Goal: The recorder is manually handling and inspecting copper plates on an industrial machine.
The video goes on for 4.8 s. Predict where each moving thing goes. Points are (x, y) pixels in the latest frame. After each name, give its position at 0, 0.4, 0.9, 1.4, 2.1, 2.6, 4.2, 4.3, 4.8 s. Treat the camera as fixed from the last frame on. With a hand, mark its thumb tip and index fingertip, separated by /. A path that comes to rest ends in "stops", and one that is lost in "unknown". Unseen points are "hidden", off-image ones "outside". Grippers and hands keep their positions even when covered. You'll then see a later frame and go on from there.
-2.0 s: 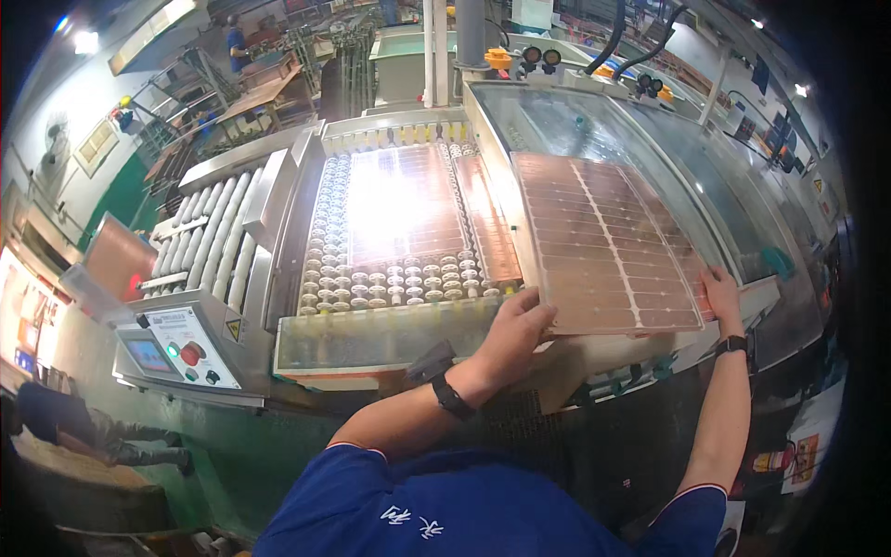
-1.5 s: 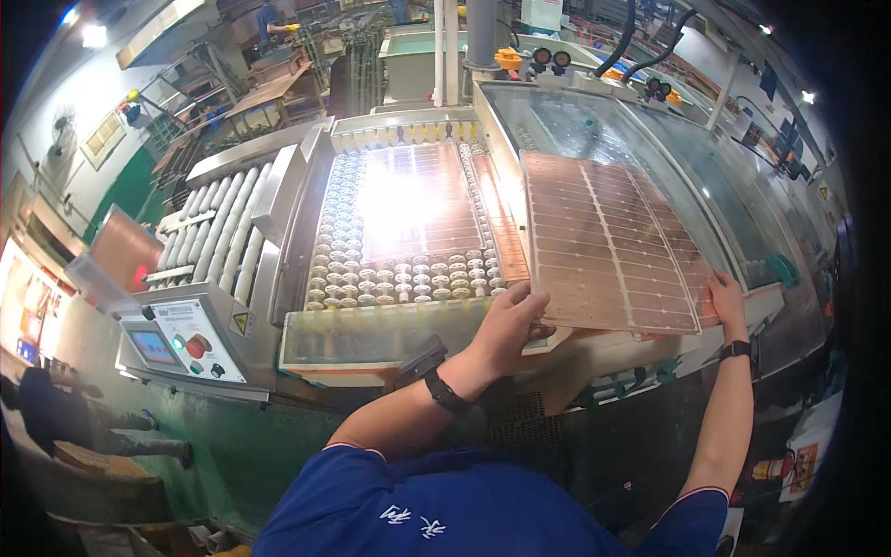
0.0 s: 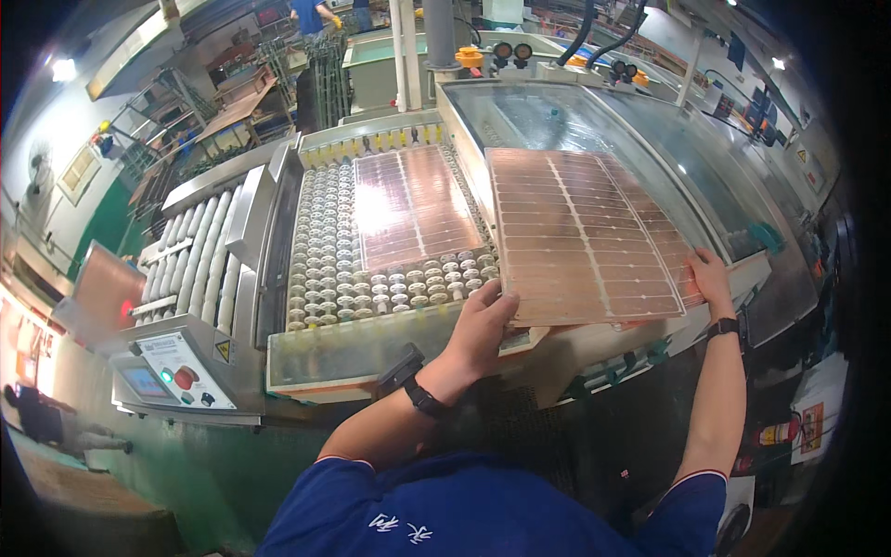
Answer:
copper plate: (415, 206) (415, 206) (415, 206) (439, 204) (438, 200) (448, 201) stops
copper plate: (585, 234) (586, 233) (582, 230) (585, 245) (585, 245) (584, 236) (377, 239) (382, 237) (430, 228)
left hand: (517, 294)/(526, 281) (516, 295)/(525, 282) (508, 287)/(518, 273) (424, 248)/(401, 235) (440, 251)/(424, 240) (512, 272)/(517, 261) (382, 302)/(363, 275) (396, 299)/(379, 273) (586, 324)/(611, 289)

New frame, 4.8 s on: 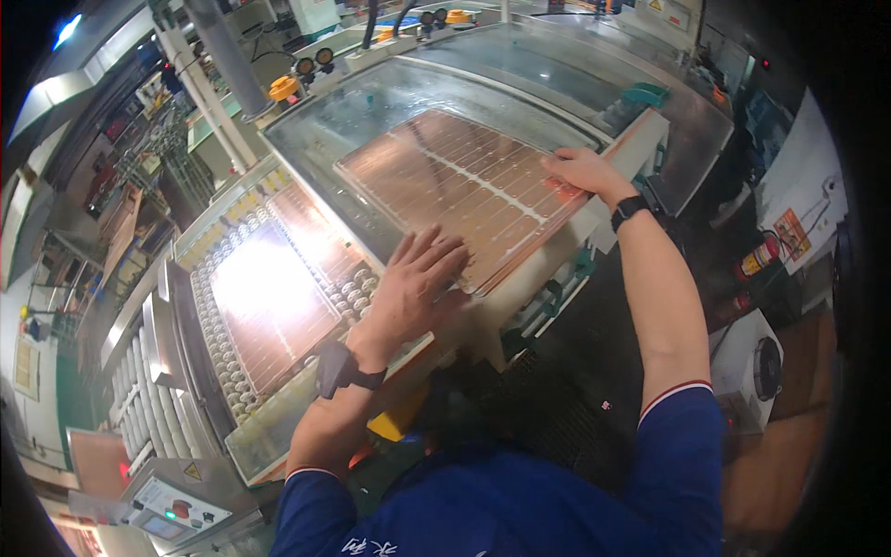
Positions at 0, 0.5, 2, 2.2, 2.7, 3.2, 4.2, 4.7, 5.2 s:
copper plate: (466, 185) (420, 207) (419, 210) (408, 204) (386, 215) (372, 218) (349, 227) (229, 292) (239, 301)
left hand: (461, 297)/(466, 252) (341, 317)/(356, 295) (351, 314)/(355, 300) (365, 307)/(369, 289) (364, 310)/(370, 295) (355, 306)/(367, 289) (324, 307)/(324, 294) (215, 374)/(212, 365) (246, 352)/(231, 357)
right hand: (546, 160)/(556, 163) (544, 181)/(537, 171) (553, 165)/(552, 169) (557, 159)/(558, 155) (563, 158)/(567, 151) (565, 157)/(566, 152) (563, 158)/(564, 156) (563, 158)/(565, 152) (571, 160)/(572, 154)

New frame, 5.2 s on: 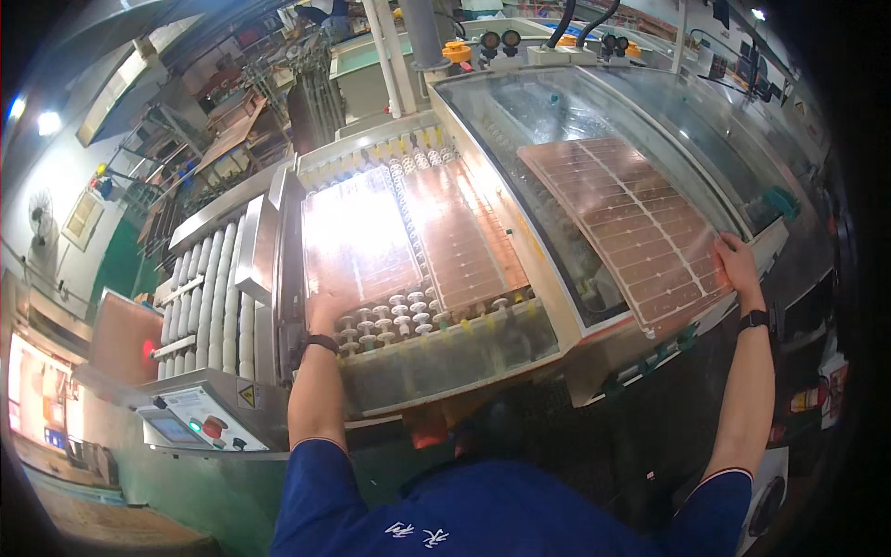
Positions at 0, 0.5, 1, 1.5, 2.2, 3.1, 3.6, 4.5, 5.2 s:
copper plate: (359, 240) (371, 231) (419, 223) stops
copper plate: (640, 217) (640, 217) (640, 217) (630, 241) (561, 220) (597, 226) (620, 236) (613, 237) (584, 248)
left hand: (343, 291)/(324, 290) (372, 291)/(339, 280) (606, 327)/(618, 275) (569, 293)/(585, 284) (505, 310)/(493, 282) (526, 307)/(529, 302) (551, 327)/(553, 315) (548, 312)/(557, 299) (561, 308)/(559, 288)
right hand: (719, 241)/(718, 235) (719, 241)/(717, 235) (708, 236)/(707, 242) (713, 241)/(715, 239) (705, 242)/(704, 238) (702, 243)/(703, 232) (705, 240)/(702, 236) (715, 240)/(714, 234) (702, 225)/(700, 228)

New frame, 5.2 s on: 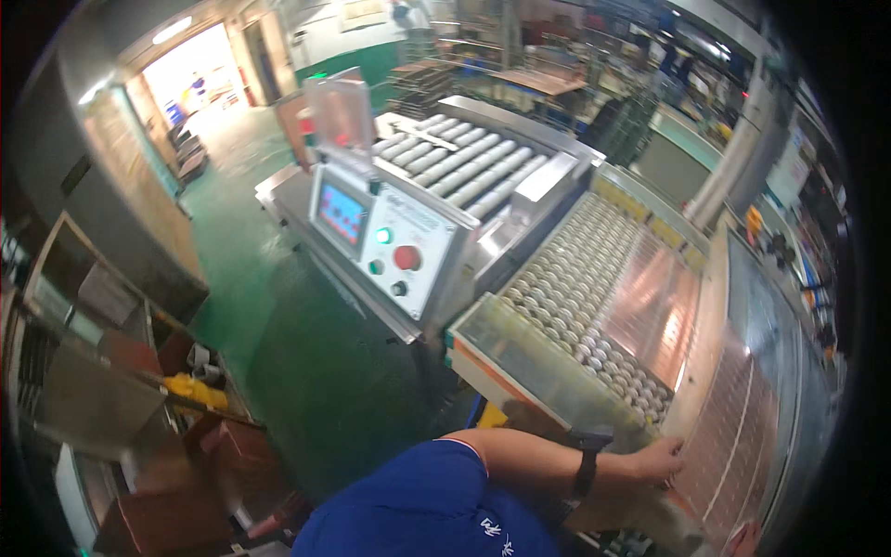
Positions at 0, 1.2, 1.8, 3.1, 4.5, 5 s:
copper plate: (727, 439) (649, 301) (594, 280) (685, 346) stops
copper plate: hidden (745, 461) (745, 461) (745, 461) (736, 444) (740, 447)
left hand: (677, 457)/(684, 445) (559, 280)/(564, 275) (510, 262)/(509, 258) (692, 495)/(713, 496) (675, 435)/(690, 436) (654, 458)/(679, 426)

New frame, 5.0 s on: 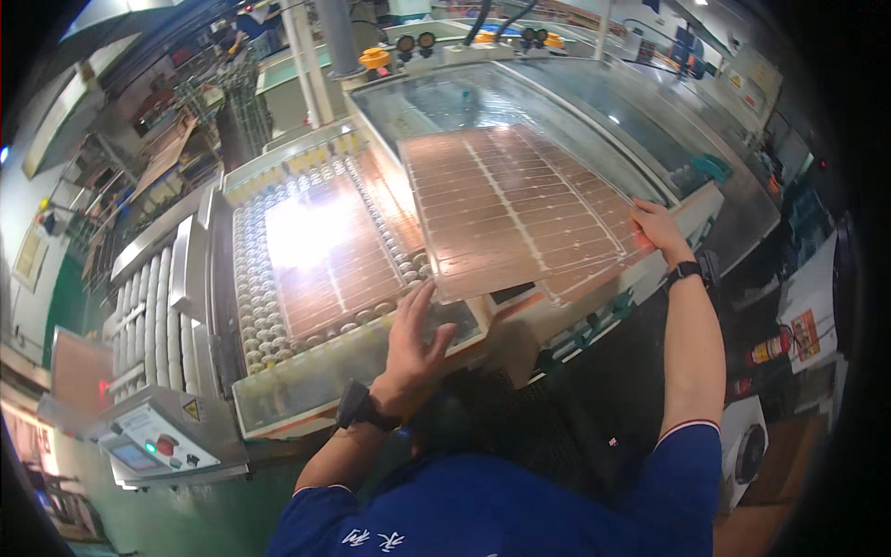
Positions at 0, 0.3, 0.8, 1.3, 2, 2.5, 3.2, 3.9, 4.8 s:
copper plate: (511, 212) (502, 204) (500, 200) (502, 205) (495, 205) (480, 211) (336, 222) (284, 262) (322, 233)
left hand: (447, 325)/(430, 283) (443, 323)/(423, 286) (432, 293)/(428, 269) (389, 273)/(398, 267) (423, 273)/(433, 265) (403, 279)/(406, 277) (271, 299)/(272, 287) (294, 309)/(277, 305) (466, 286)/(456, 249)

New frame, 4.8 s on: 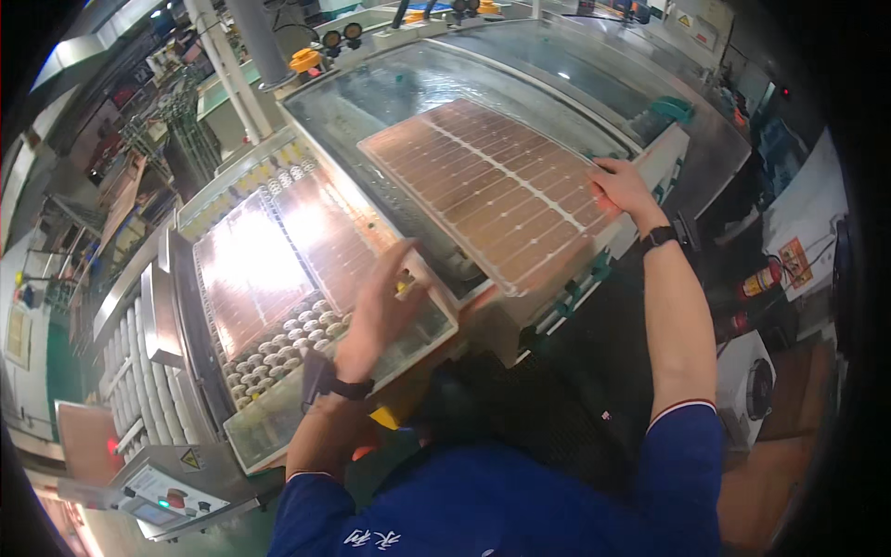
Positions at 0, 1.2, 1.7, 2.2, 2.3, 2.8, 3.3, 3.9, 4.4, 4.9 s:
copper plate: (255, 276) (255, 276) (255, 276) (255, 276) (255, 276) (255, 276) (255, 276) (290, 238) stops
copper plate: (501, 181) (501, 181) (457, 210) (455, 209) (455, 209) (455, 202) (458, 204) (458, 204) (458, 204) (445, 213)
left hand: (428, 284)/(412, 246) (480, 296)/(490, 283) (381, 316)/(386, 311) (368, 309)/(357, 286) (368, 304)/(357, 281) (366, 302)/(371, 283) (327, 291)/(318, 287) (298, 301)/(288, 303) (324, 283)/(314, 276) (371, 290)/(378, 274)
right hand: (595, 169)/(595, 181) (586, 167)/(587, 167) (592, 166)/(594, 179) (598, 167)/(597, 164) (602, 167)/(602, 157) (603, 163)/(610, 148) (603, 164)/(610, 153) (600, 165)/(607, 156) stops

